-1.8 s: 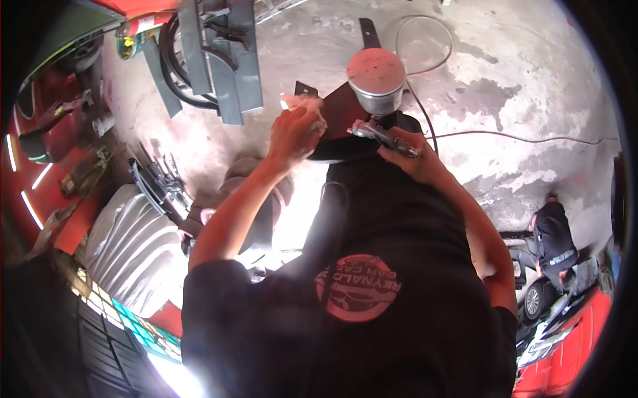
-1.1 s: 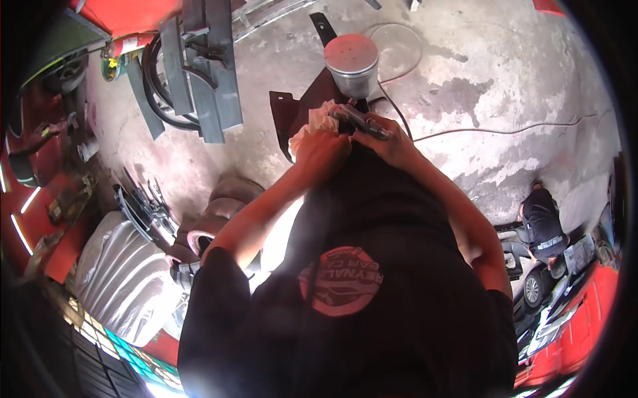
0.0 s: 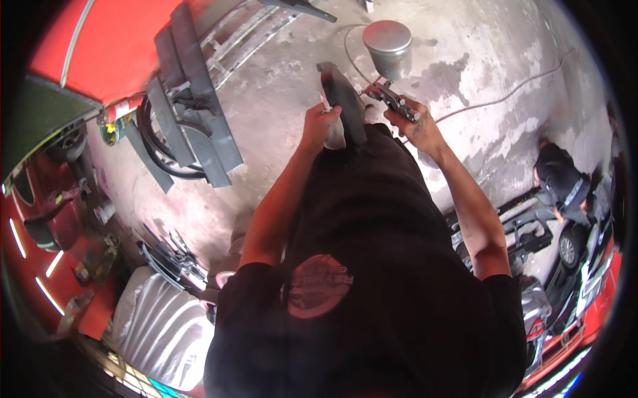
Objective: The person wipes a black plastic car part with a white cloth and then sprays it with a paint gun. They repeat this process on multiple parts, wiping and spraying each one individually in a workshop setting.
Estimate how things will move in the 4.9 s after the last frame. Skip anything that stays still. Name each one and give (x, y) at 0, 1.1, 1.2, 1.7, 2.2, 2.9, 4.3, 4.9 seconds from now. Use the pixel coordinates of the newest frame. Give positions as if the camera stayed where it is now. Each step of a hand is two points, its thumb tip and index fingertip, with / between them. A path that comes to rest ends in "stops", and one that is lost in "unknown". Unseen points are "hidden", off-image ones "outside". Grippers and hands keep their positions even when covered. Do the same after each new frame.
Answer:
metal paint spray gun: (389, 75) (404, 117) (393, 120) (385, 128) (381, 119) (366, 110) (362, 119) (363, 94)
white cloth: (334, 131) (341, 109) (341, 105) (340, 146) (346, 100) (334, 107) (336, 142) (338, 126)
black plastic mud flap: (344, 104) (364, 109) (364, 106) (339, 100) (346, 131) (329, 126) (316, 107) (300, 107)
left hand: (340, 108)/(338, 115) (353, 150)/(350, 133) (354, 132)/(351, 117) (339, 185)/(343, 179) (352, 113)/(355, 105) (334, 114)/(333, 112) (331, 129)/(343, 131) (334, 117)/(338, 116)
right hand: (388, 115)/(389, 107) (391, 149)/(388, 143) (385, 147)/(385, 140) (381, 158)/(386, 153) (382, 152)/(386, 143) (367, 133)/(370, 132) (363, 153)/(362, 150) (354, 127)/(351, 121)

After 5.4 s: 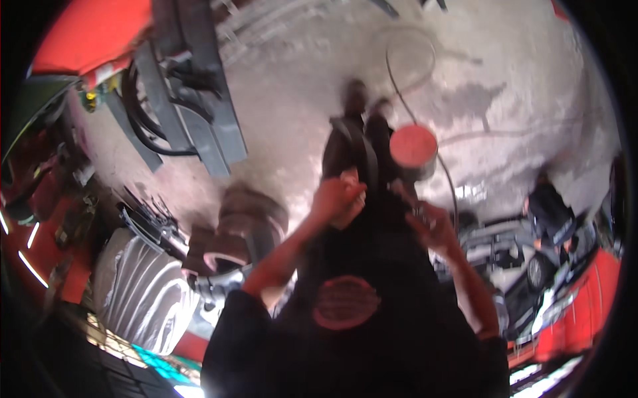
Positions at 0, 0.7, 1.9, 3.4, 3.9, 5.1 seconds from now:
metal paint spray gun: (412, 171) (431, 167) (609, 248) (556, 309) (583, 285) (583, 270)
white cloth: (349, 199) (358, 176) (295, 235) (462, 254) (411, 304) (359, 276)
black plastic mud flap: (361, 154) (383, 145) (442, 165) (508, 209) (477, 248) (449, 225)
left hand: (361, 189)/(354, 194) (370, 161)/(369, 160) (343, 184)/(393, 89) (547, 222)/(575, 162) (497, 264)/(502, 240) (447, 235)/(506, 196)
right hand: (409, 222)/(407, 204) (421, 215)/(425, 200) (554, 288)/(575, 238) (509, 328)/(520, 301) (536, 297)/(557, 266) (521, 292)/(536, 258)

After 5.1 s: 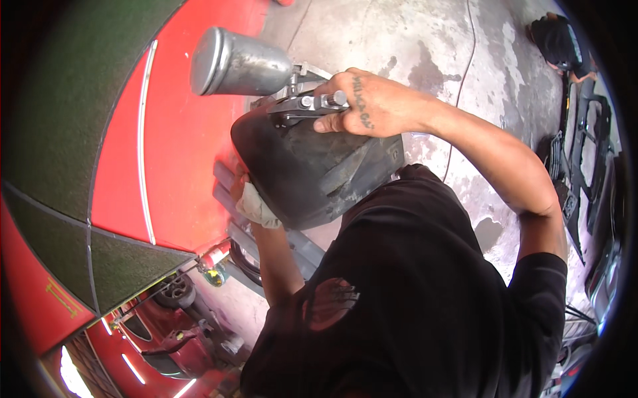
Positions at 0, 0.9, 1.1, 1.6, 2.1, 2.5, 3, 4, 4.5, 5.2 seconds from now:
metal paint spray gun: (277, 80) (296, 71) (297, 68) (251, 110) (290, 73) (308, 72) (332, 66) (340, 67) (307, 90) (363, 83)
white cloth: (257, 206) (252, 221) hidden hidden hidden hidden hidden hidden hidden (349, 218)
black plastic mud flap: (309, 164) (303, 168) hidden hidden hidden hidden hidden hidden hidden (353, 165)
left hand: (236, 172)/(247, 148) (237, 194)/(244, 163) unknown
right hand: (325, 121)/(328, 102) (336, 115)/(337, 89) (336, 113)/(337, 87) (319, 134)/(310, 111) (341, 102)/(341, 90) (349, 104)/(347, 82) (368, 105)/(369, 91) (365, 107)/(374, 107) (348, 130)/(352, 114) (376, 111)/(377, 113)

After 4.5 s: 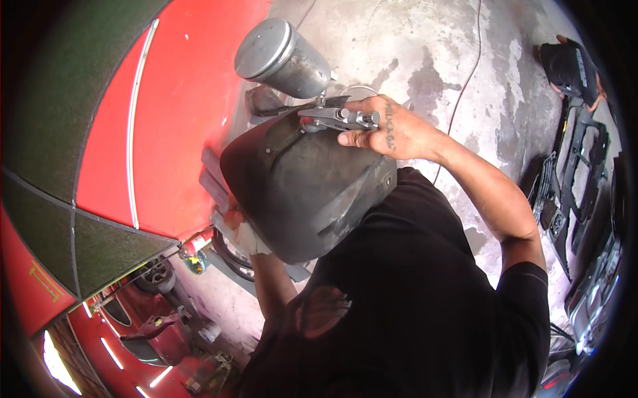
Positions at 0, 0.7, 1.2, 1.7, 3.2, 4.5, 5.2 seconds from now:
metal paint spray gun: (309, 85) (366, 83) (335, 80) (337, 106) (347, 124) (350, 106) (343, 118)
white cloth: hidden (338, 220) (360, 222) (296, 170) (339, 134) (290, 169) (326, 160)
black plastic mud flap: hidden (346, 166) (358, 150) (371, 161) (374, 181) (355, 160) (361, 174)
right hand: (347, 131)/(352, 115) (376, 113)/(376, 115) (355, 106)/(357, 103) (363, 131)/(365, 122) (360, 159)/(358, 146) (366, 137)/(368, 133) (358, 155)/(364, 148)

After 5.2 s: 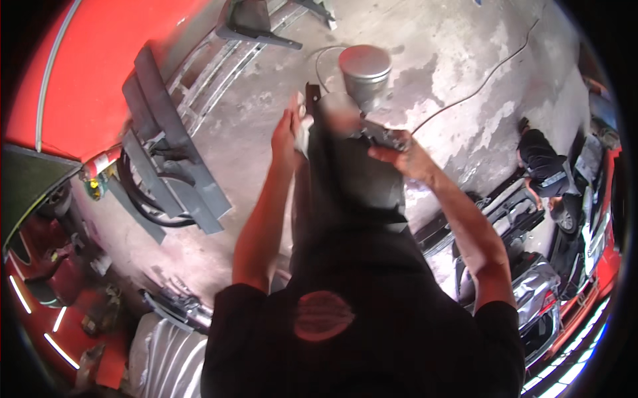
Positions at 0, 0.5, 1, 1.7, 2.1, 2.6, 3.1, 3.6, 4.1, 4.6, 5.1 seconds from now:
metal paint spray gun: (369, 99) (365, 90) (360, 75) (381, 109) (336, 130) (347, 121) (366, 53) (387, 92) (421, 115) (382, 131) (353, 122)
white cloth: (302, 124) (308, 179) (295, 177) (283, 142) (296, 136) (290, 147) (280, 125) (258, 117) (247, 156) (223, 168) (199, 117)
black plastic mud flap: (359, 174) (353, 171) (339, 148) (313, 109) (331, 93) (312, 120) (332, 112) (308, 127) (288, 114) (229, 125) (205, 87)
left hand: (291, 110)/(305, 107) (307, 171)/(315, 177) (308, 145)/(298, 159) (291, 112)/(286, 111) (292, 102)/(289, 105) (304, 119)/(297, 122) (306, 137)/(290, 120) (282, 137)/(271, 120) (251, 133)/(248, 123) (217, 147)/(217, 148) (198, 101)/(197, 106)
right hand: (369, 154)/(372, 144) (364, 139)/(373, 132) (375, 130)/(375, 109) (384, 156)/(391, 140) (360, 179)/(358, 159) (362, 176)/(369, 149) (366, 104)/(375, 96) (378, 136)/(387, 130) (406, 160)/(399, 158) (375, 174)/(371, 170) (345, 156)/(346, 159)

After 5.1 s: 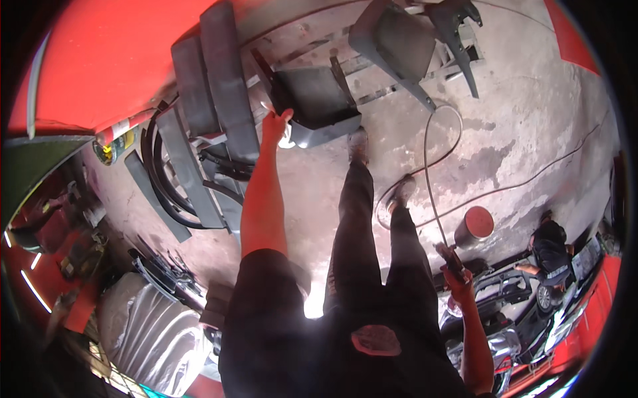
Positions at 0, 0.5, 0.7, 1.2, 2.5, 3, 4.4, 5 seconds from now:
metal paint spray gun: (464, 242) (448, 212) (436, 169) (450, 160) (490, 304) (481, 296) (444, 298) (446, 298)
white cloth: (283, 129) (292, 173) (404, 208) (372, 103) (463, 243) (464, 245) (408, 280) (403, 277)
black plastic mud flap: (396, 43) (396, 43) (396, 43) (396, 43) (459, 309) (463, 320) (436, 329) (434, 319)
left hand: (291, 109)/(284, 111) (289, 163)/(290, 161) (402, 201)/(405, 197) (372, 89)/(371, 92) (427, 273)/(450, 275) (428, 271)/(450, 275) (406, 306)/(412, 297) (417, 299)/(416, 296)
right hand: (446, 272)/(443, 270) (423, 244)/(422, 235) (411, 207)/(416, 186) (423, 192)/(420, 180) (475, 335)/(476, 320) (458, 331)/(459, 311) (435, 333)/(436, 318) (435, 333)/(433, 319)

